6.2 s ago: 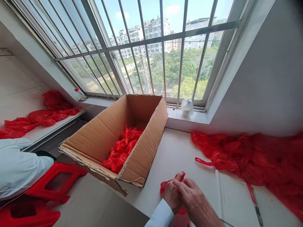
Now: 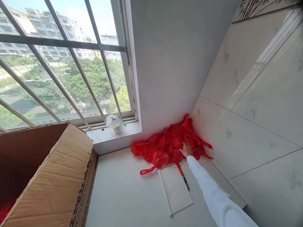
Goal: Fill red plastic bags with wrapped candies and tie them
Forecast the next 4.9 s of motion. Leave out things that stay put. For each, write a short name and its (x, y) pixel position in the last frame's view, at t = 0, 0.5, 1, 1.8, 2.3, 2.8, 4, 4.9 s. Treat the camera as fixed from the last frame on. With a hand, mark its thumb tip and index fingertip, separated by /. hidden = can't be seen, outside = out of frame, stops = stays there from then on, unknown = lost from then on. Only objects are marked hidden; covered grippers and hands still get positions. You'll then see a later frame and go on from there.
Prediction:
red plastic bag with candies: hidden hidden outside outside outside outside (133, 226) outside

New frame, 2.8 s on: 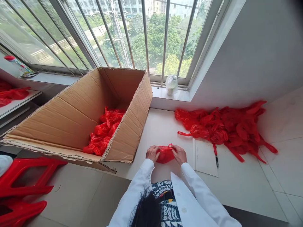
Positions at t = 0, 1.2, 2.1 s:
red plastic bag with candies: (165, 154) (172, 146) (171, 147)
left hand: (160, 152)/(162, 151) (164, 148)/(161, 141) (159, 145)/(158, 140)
right hand: (172, 150)/(170, 149) (186, 145)/(186, 148) (195, 150)/(196, 138)

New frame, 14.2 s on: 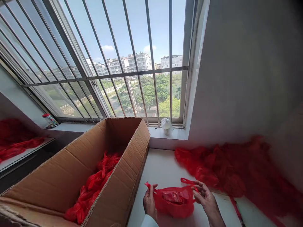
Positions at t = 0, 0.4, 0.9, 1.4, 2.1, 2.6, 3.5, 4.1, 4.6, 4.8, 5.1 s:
red plastic bag with candies: (174, 201) (176, 206) (177, 204) (177, 204) (179, 200) (182, 200) (182, 212) (180, 209) (183, 220) (183, 219) (180, 220)
left hand: (153, 182)/(159, 183) (160, 201)/(161, 200) (164, 208)/(160, 215) (163, 201)/(163, 208) (171, 206)/(161, 198) (170, 191)/(171, 194) (187, 203)/(190, 209) (184, 207)/(181, 208) (179, 208)/(184, 214) (175, 218)/(177, 219) outside
right hand: (192, 189)/(193, 182) (197, 206)/(197, 197) (196, 212)/(194, 202) (199, 216)/(196, 201) (196, 203)/(194, 188) (200, 205)/(192, 199) (185, 202)/(179, 195) (190, 218)/(188, 219) (177, 209)/(171, 204) (186, 205)/(183, 206) (198, 209)/(194, 211)

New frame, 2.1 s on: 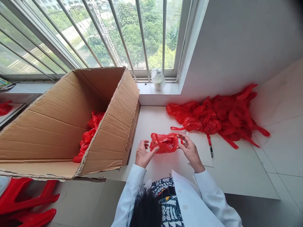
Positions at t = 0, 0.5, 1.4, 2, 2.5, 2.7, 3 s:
red plastic bag with candies: (165, 143) (167, 143) (167, 150) (165, 149) (167, 154) stops
left hand: (158, 148)/(150, 144) (157, 138)/(158, 140) (172, 144)/(173, 147) (169, 147)/(166, 148) (165, 148)/(169, 150) (161, 154)/(163, 154) (155, 163)/(157, 163)
right hand: (179, 143)/(179, 134) (182, 144)/(176, 142) (170, 144)/(166, 141) (173, 152)/(171, 153) (163, 149)/(158, 146) (171, 145)/(168, 146) (178, 145)/(176, 147)

